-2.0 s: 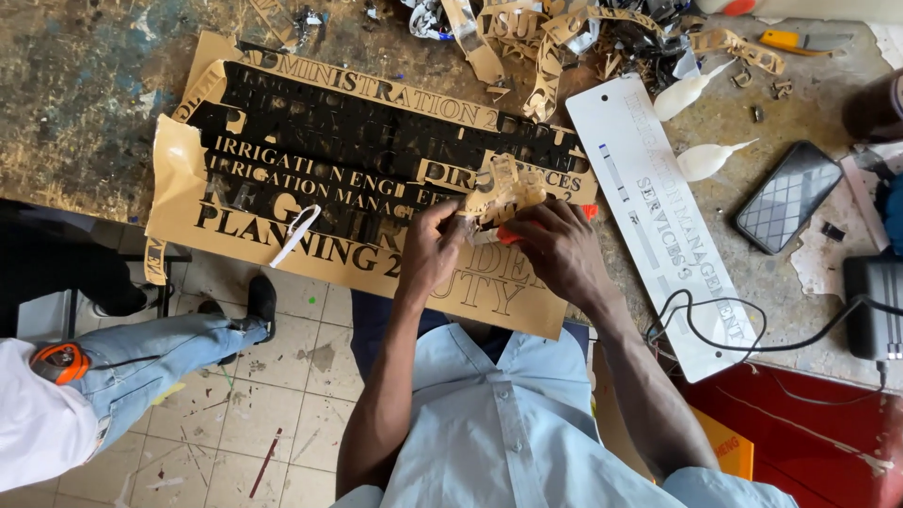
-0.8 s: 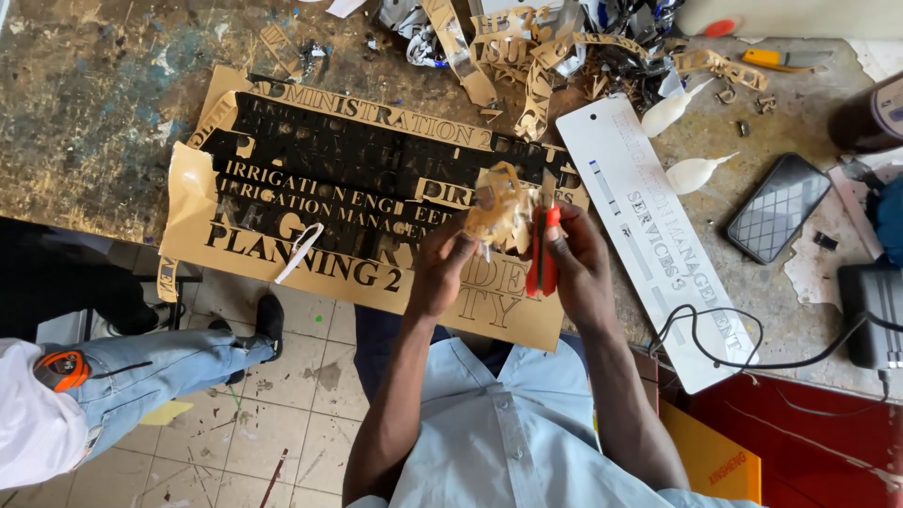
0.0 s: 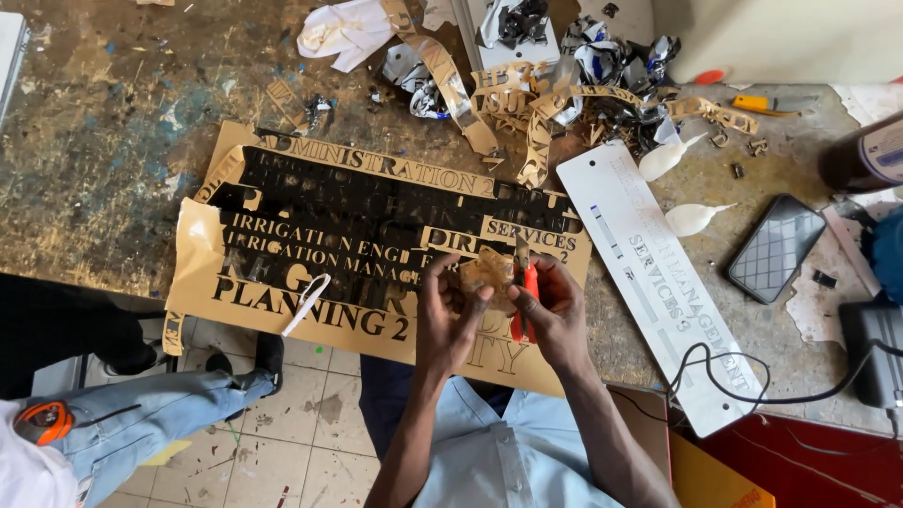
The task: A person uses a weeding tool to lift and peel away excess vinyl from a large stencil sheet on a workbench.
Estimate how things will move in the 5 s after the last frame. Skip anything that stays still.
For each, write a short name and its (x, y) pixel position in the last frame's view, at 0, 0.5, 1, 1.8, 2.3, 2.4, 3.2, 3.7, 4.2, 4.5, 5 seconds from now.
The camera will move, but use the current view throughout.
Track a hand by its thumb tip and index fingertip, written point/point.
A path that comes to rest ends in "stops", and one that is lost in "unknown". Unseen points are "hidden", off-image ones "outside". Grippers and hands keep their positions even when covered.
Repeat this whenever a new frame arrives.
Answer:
red utility knife: (523, 289) (602, 201) (592, 246) (460, 301) (440, 307) (439, 311) (491, 302) (526, 291) (537, 296) (543, 312) (530, 300)
crumpled tan vinyl scrap: (487, 275) (609, 67) hidden hidden hidden hidden hidden hidden hidden hidden hidden
looped white paper strip: (308, 302) (308, 302) (308, 302) (295, 321) (287, 333) (255, 346) hidden hidden hidden hidden hidden
left hand: (488, 291)/(455, 254) (477, 273)/(452, 225) (442, 275)/(445, 252) (329, 292)/(314, 277) (283, 328)/(276, 316) (256, 343)/(246, 334) (410, 306)/(407, 287) (443, 299)/(443, 283) (437, 304)/(444, 300) (481, 332)/(462, 304) (439, 347)/(476, 315)
right hand: (511, 289)/(518, 265) (624, 170)/(626, 151) (615, 228)/(585, 209) (451, 288)/(440, 284) (428, 297)/(421, 283) (428, 298)/(420, 281) (479, 277)/(472, 269) (501, 284)/(504, 285) (505, 287)/(511, 285) (492, 293)/(502, 294) (495, 297)/(490, 284)

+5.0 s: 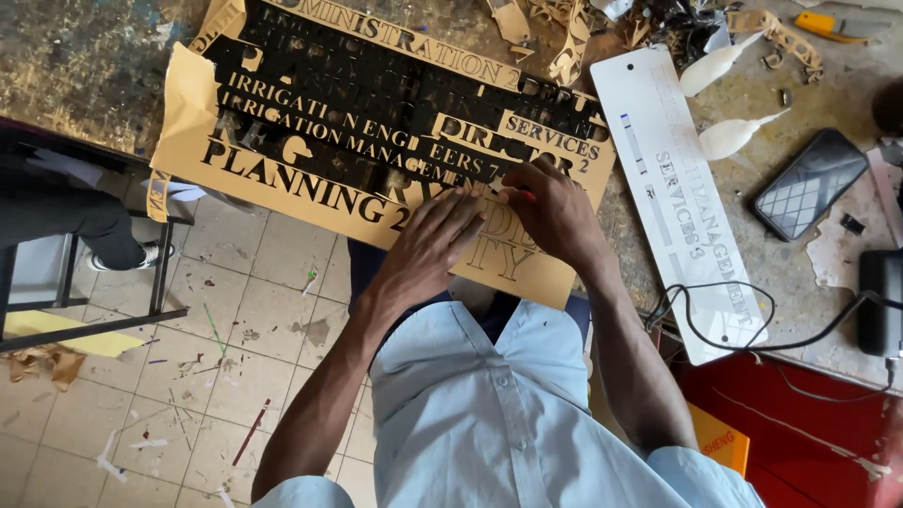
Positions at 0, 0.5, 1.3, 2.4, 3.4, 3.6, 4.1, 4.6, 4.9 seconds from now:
red utility knife: (543, 205) (546, 210) (551, 217) (563, 152) (568, 157) (563, 153) (562, 157) (553, 150) (552, 144)
right hand: (507, 197)/(503, 183) (515, 206)/(491, 191) (513, 209)/(489, 193) (520, 192)/(499, 190) (515, 194)/(495, 187) (520, 191)/(498, 188) (525, 194)/(493, 187) (519, 198)/(491, 196) (514, 190)/(490, 186)

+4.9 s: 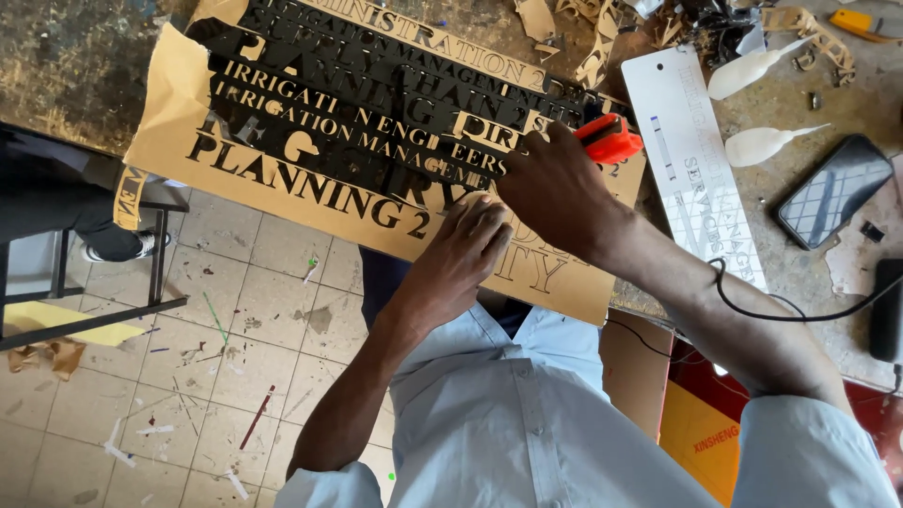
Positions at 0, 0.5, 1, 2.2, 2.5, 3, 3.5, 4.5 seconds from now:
red utility knife: (587, 150) (606, 157) (610, 167) (599, 198) (587, 200) (578, 203) (579, 207) (589, 162)
left hand: (469, 259)/(509, 228) (469, 258)/(508, 229) (465, 261)/(508, 228) (460, 268)/(503, 231) (458, 269)/(499, 226) (461, 271)/(502, 223) (463, 277)/(504, 225) (464, 266)/(508, 224)

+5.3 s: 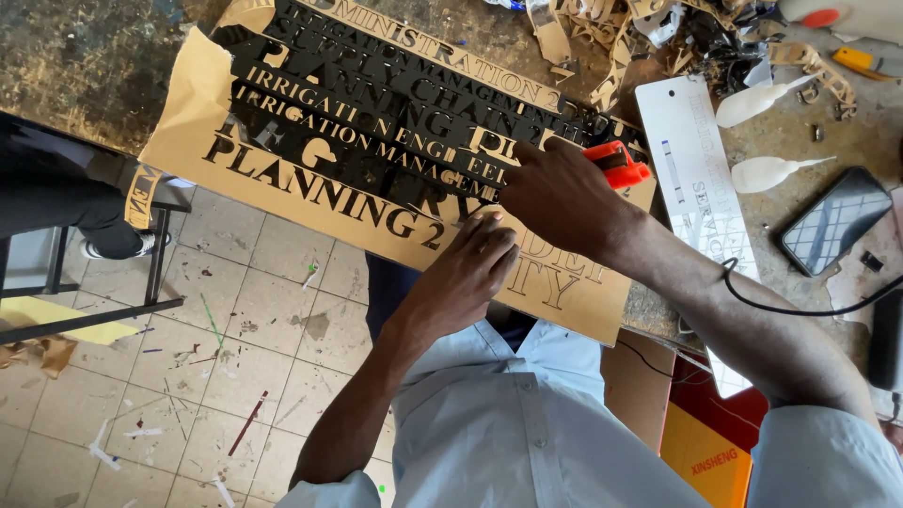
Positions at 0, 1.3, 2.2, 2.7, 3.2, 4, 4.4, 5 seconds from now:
red utility knife: (595, 169) (591, 171) (556, 159) (568, 156) (575, 159) (548, 166) (595, 151) (581, 209)
left hand: (487, 271)/(514, 247) (485, 272)/(514, 248) (482, 270)/(517, 242) (483, 271)/(516, 249) (482, 275)/(516, 251) (481, 279)/(520, 244) (482, 272)/(514, 253) (471, 271)/(503, 232)
right hand: (549, 200)/(522, 206) (540, 204)/(523, 207) (515, 196)/(513, 206) (527, 199)/(512, 204) (528, 198)/(511, 203) (506, 203)/(506, 214) (536, 187)/(525, 187) (527, 204)/(503, 192)

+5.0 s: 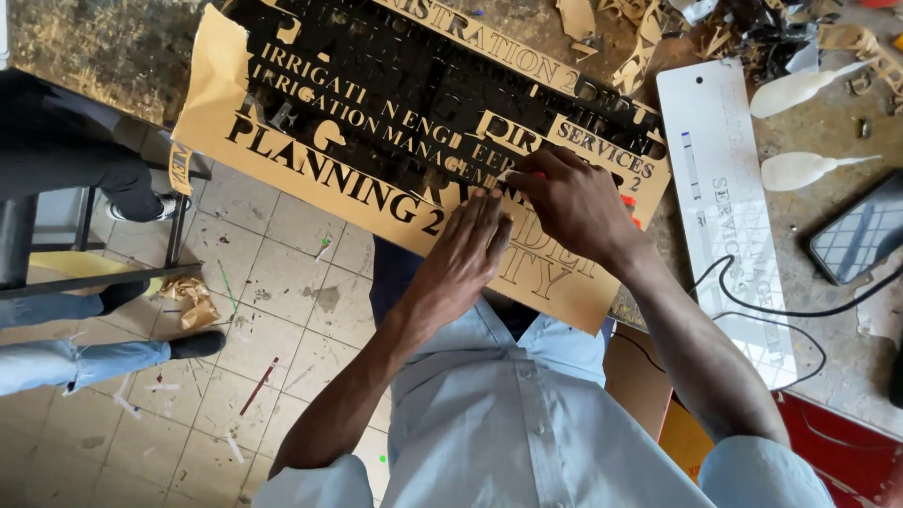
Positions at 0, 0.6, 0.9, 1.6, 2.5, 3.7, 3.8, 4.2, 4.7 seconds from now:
red utility knife: (586, 200) (586, 202) (582, 211) (600, 191) (574, 214) (589, 181) (587, 184) (586, 177) (584, 164)
right hand: (530, 192)/(505, 179) (537, 189)/(502, 183) (531, 197)/(508, 191) (535, 184)/(511, 168) (523, 195)/(495, 185) (527, 181)/(492, 189) (525, 183)/(495, 191) (522, 183)/(501, 190) (520, 170)/(492, 179)

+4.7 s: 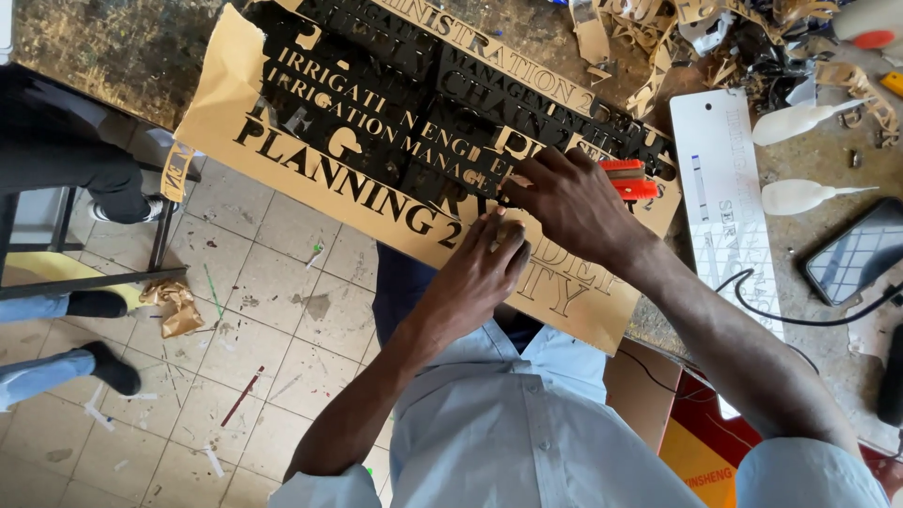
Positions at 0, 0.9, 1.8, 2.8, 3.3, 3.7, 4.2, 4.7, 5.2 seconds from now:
red utility knife: (602, 182) (596, 151) (580, 176) (626, 182) (604, 134) (578, 127) (591, 176) hidden hidden
left hand: (487, 268)/(517, 245) (490, 264)/(517, 245) (488, 269)/(527, 239) (494, 270)/(521, 246) (493, 268)/(522, 245) (493, 268)/(523, 245) (492, 266)/(521, 248) (483, 266)/(506, 248) (435, 245)/(472, 222)
right hand: (539, 185)/(510, 193) (541, 185)/(513, 192) (526, 214)/(513, 215) (557, 187)/(536, 181) (544, 191)/(523, 191) (531, 195)/(511, 199) (514, 182)/(504, 178) (504, 176)/(495, 163) (505, 177)/(502, 170)

